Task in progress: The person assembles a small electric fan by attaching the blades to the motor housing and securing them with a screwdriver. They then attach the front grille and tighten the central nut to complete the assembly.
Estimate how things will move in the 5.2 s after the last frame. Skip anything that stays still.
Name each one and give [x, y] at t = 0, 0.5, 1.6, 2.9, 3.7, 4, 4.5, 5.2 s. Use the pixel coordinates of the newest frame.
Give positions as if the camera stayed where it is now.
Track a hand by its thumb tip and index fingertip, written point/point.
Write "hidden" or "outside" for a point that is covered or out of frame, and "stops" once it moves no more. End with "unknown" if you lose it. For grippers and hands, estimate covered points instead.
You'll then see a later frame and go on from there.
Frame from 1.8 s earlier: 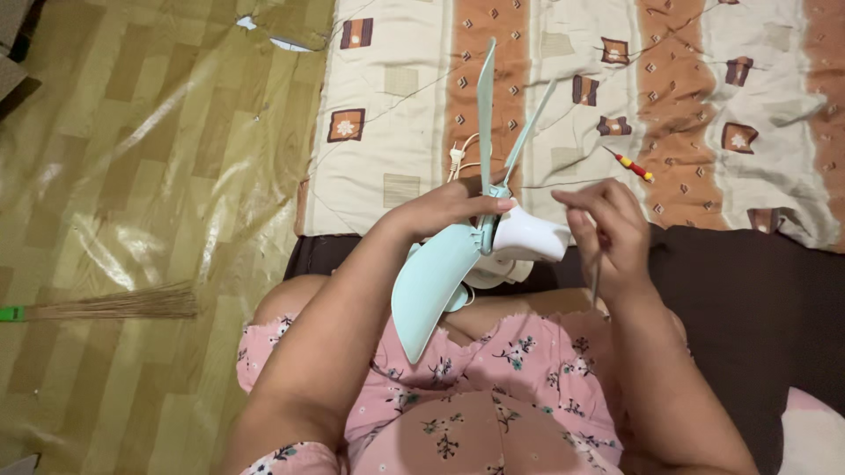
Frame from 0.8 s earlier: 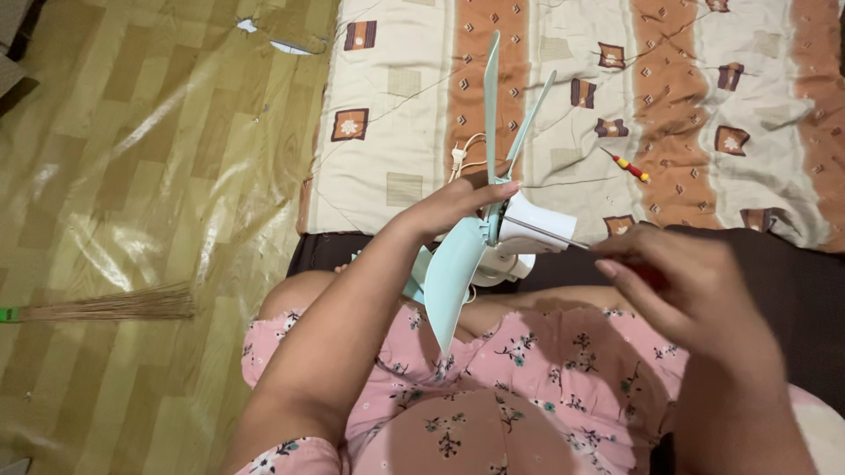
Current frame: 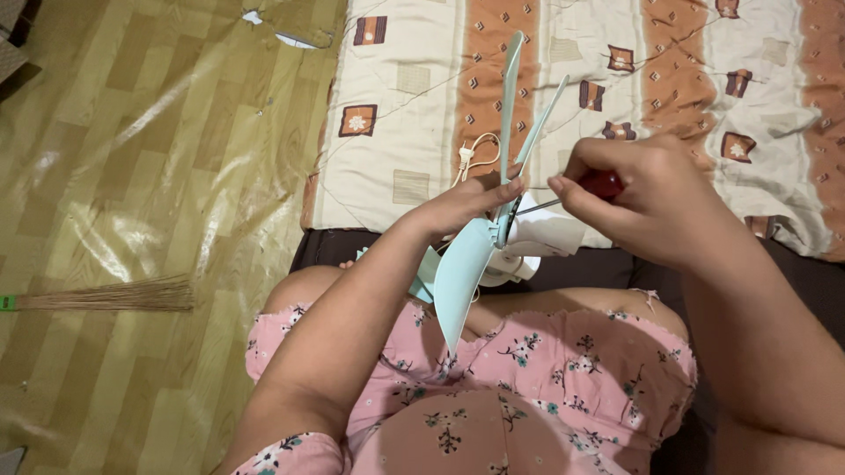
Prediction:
small white electric fan with mint blades: [515, 227] [515, 230] [515, 226] [564, 207] [567, 215] stops
long screwdriver with dark red handle: [582, 190] [560, 195] [596, 181] [644, 158] [618, 163] [613, 158] [614, 147] [605, 142]
left hand: [520, 186]/[503, 223] [522, 185]/[531, 172] [512, 183]/[501, 226] [587, 153]/[555, 192] [592, 170]/[579, 197] [590, 170]/[588, 185] [585, 171]/[573, 200] [578, 171]/[584, 175]
right hand: [557, 188]/[579, 188] [533, 191]/[545, 183] [572, 177]/[583, 181] [650, 142]/[646, 153] [601, 165]/[605, 159] [600, 161]/[605, 158] [601, 146]/[604, 152] [597, 136]/[601, 158]

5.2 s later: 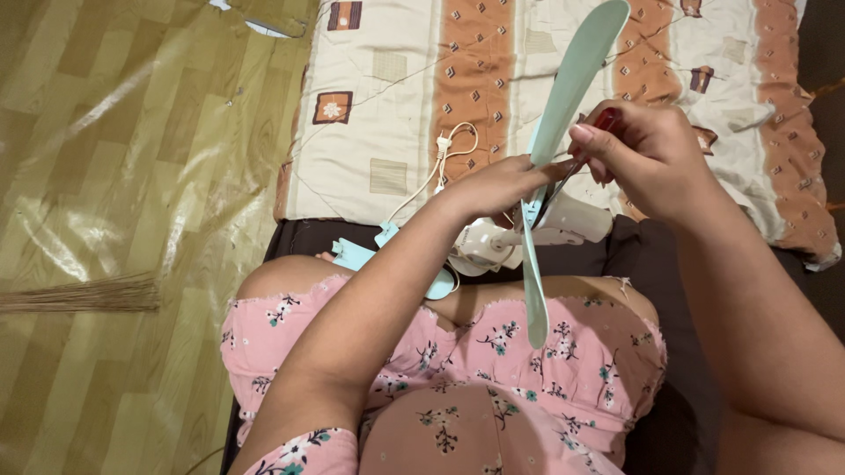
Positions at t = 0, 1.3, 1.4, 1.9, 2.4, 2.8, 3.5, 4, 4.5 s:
small white electric fan with mint blades: [547, 211] [543, 229] [544, 230] [542, 208] [541, 213] [539, 214] [542, 216] [537, 212] [543, 208]
long screwdriver with dark red handle: [590, 140] [606, 166] [607, 176] [636, 191] [576, 186] [567, 183] [584, 162] [589, 171] [627, 172]
left hand: [561, 168]/[562, 173] [570, 190]/[568, 188] [578, 191]/[582, 183] [567, 160]/[539, 194] [559, 162]/[553, 188] [553, 168]/[543, 187] [552, 172]/[554, 184] [559, 173]/[534, 190] [570, 163]/[535, 202]
right hand: [583, 134]/[586, 155] [611, 169]/[595, 175] [612, 181]/[597, 182] [658, 191]/[633, 184] [565, 197]/[574, 188] [550, 200]/[557, 188] [582, 155]/[569, 173] [610, 141]/[587, 164] [646, 161]/[620, 164]

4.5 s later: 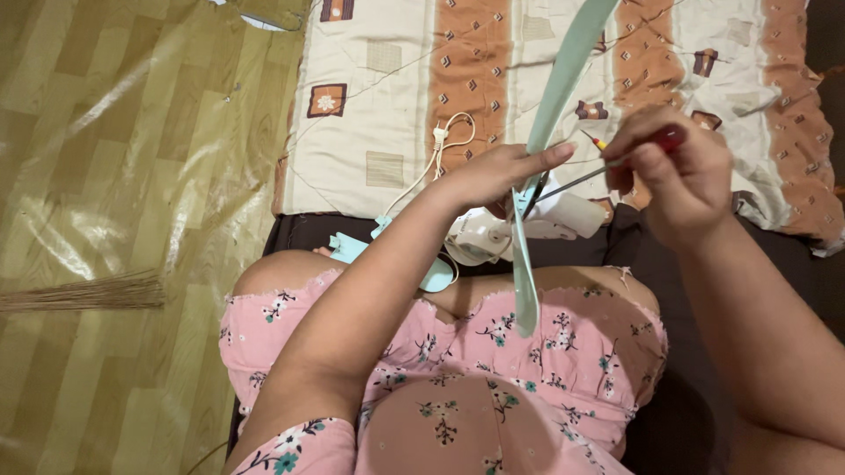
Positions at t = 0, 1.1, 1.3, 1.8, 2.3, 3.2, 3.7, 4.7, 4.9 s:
small white electric fan with mint blades: [539, 198] [523, 188] [517, 186] [526, 184] [547, 195] [545, 185] [541, 170] [493, 119] [500, 125]
long screwdriver with dark red handle: [621, 158] [679, 136] [710, 164] [592, 202] [613, 207] [609, 200] [722, 219] [585, 135] [583, 157]
left hand: [565, 151]/[531, 192] [541, 141]/[523, 173] [518, 149]/[504, 178] [530, 177]/[525, 168] [545, 196]/[534, 162] [522, 222]/[549, 118] [523, 212]/[542, 107] [477, 117]/[470, 77] [487, 132]/[475, 69]
right hand: [640, 147]/[614, 151] [674, 138]/[652, 160] [678, 160]/[658, 157] [551, 209]/[555, 179] [572, 218]/[574, 184] [570, 211]/[575, 181] [756, 188]/[723, 164] [560, 138]/[573, 130] [560, 160]/[570, 152]

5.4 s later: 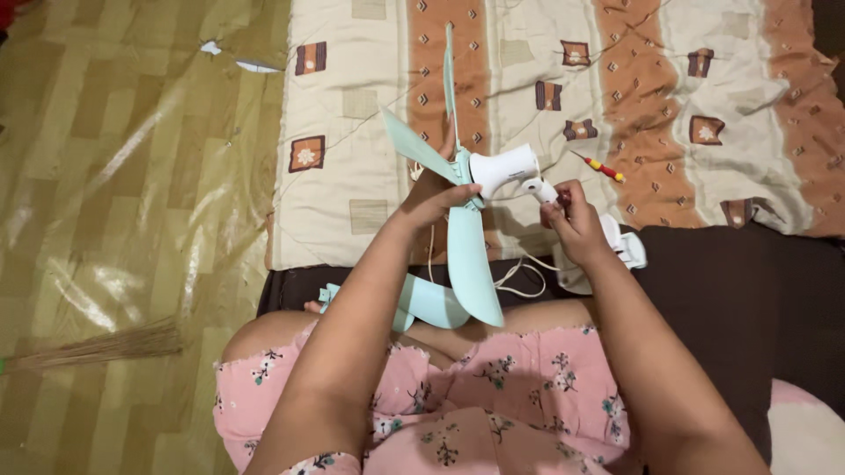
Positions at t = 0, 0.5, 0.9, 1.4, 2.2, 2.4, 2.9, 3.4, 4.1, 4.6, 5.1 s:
small white electric fan with mint blades: [481, 175] [480, 156] [485, 168] [487, 169] [495, 172] [498, 170] [503, 173] [505, 173] [493, 168] [486, 171] [457, 189]
long screwdriver with dark red handle: [558, 202] [544, 196] [551, 206] [574, 183] [546, 261] [543, 269] [532, 278] [516, 272] [526, 257] [649, 196] [642, 181]
left hand: [477, 190]/[446, 121] [469, 197]/[448, 104] [471, 199]/[464, 103] [496, 191]/[476, 142] [503, 188]/[486, 158] [507, 190]/[490, 146] [510, 192]/[497, 143] [513, 194]/[494, 140] [497, 176]/[480, 149] [478, 185]/[459, 113] [443, 197]/[457, 142]
right hand: [545, 203]/[553, 194] [535, 193]/[542, 186] [541, 200]/[544, 192] [565, 185]/[566, 168] [538, 261]/[539, 248] [531, 265]/[532, 252] [523, 272]/[522, 260] [510, 271]/[504, 249] [508, 256]/[510, 236] [634, 195]/[638, 184] [629, 185]/[629, 178]

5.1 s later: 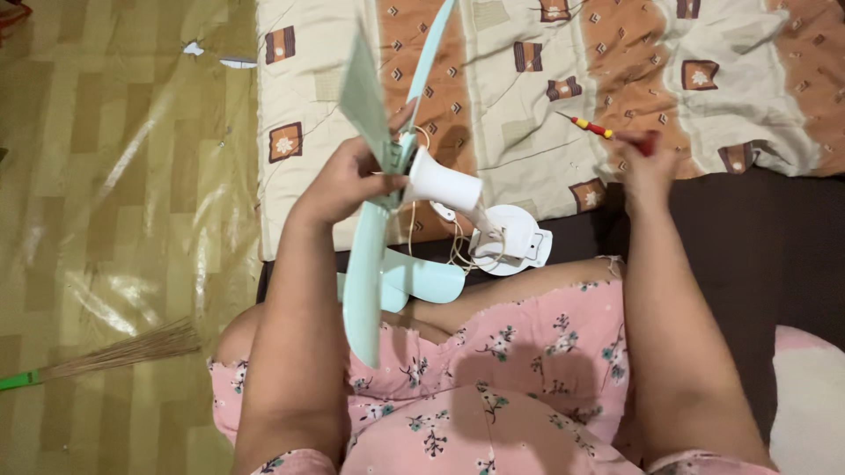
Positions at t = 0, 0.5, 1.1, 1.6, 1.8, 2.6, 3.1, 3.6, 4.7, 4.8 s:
small white electric fan with mint blades: [420, 177] [394, 160] [392, 174] [417, 166] [423, 175] [464, 220] [462, 205] [450, 202] [440, 180] [440, 178]
long screwdriver with dark red handle: [636, 142] [573, 157] [588, 148] [580, 150] [549, 176] [509, 216] [520, 208] [530, 200] [558, 199] [558, 200]
small silver screw: hidden hidden hidden [540, 153] [507, 177] hidden hidden hidden [518, 200] [518, 202]
left hand: [403, 187]/[416, 127] [372, 162]/[386, 119] [384, 158]/[388, 123] [398, 162]/[404, 110] [405, 168]/[413, 115] [461, 219]/[470, 130] [445, 186]/[458, 167] [425, 172]/[468, 173] [402, 162]/[460, 153] [401, 157]/[461, 152]
right hand: [622, 149]/[623, 141] [567, 168]/[577, 165] [578, 158]/[587, 156] [550, 158]/[551, 150] [516, 182]/[516, 176] [488, 225]/[487, 197] [478, 260]/[457, 210] [518, 214]/[517, 208] [523, 207]/[528, 196] [522, 210]/[526, 198]

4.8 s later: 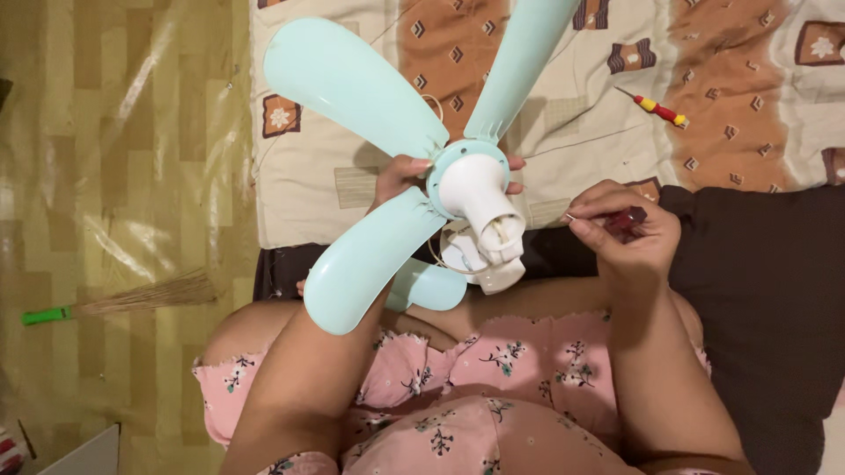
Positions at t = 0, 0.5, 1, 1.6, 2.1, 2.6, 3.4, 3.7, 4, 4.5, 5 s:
small white electric fan with mint blades: [471, 185] [472, 164] [488, 182] [491, 182] [489, 180] [489, 178] [491, 177] [486, 171] [499, 186] [491, 178] [490, 168]
long screwdriver with dark red handle: [623, 222] [619, 225] [553, 241] [547, 227] [547, 226] [546, 223] [560, 219] [578, 226] [576, 227] [552, 241] [520, 250]
small silver screw: [569, 216] [578, 201] [501, 228] [498, 218] hidden hidden hidden hidden hidden hidden hidden
left hand: [422, 160]/[501, 147] [433, 126]/[489, 132] [453, 144]/[490, 156] [447, 162]/[481, 165] [444, 169]/[481, 167] [445, 171]/[480, 171] [446, 166]/[481, 164] [441, 140]/[488, 147] [455, 141]/[491, 149] [441, 126]/[491, 154] [429, 120]/[491, 146]
right hand: [572, 227]/[580, 214] [577, 208]/[593, 202] [510, 237]/[513, 226] [506, 222]/[508, 215] [505, 221]/[509, 212] [508, 219]/[511, 212] [526, 213]/[529, 209] [553, 219]/[557, 214] [529, 230]/[531, 215] [511, 238]/[507, 229] [488, 226]/[505, 208]

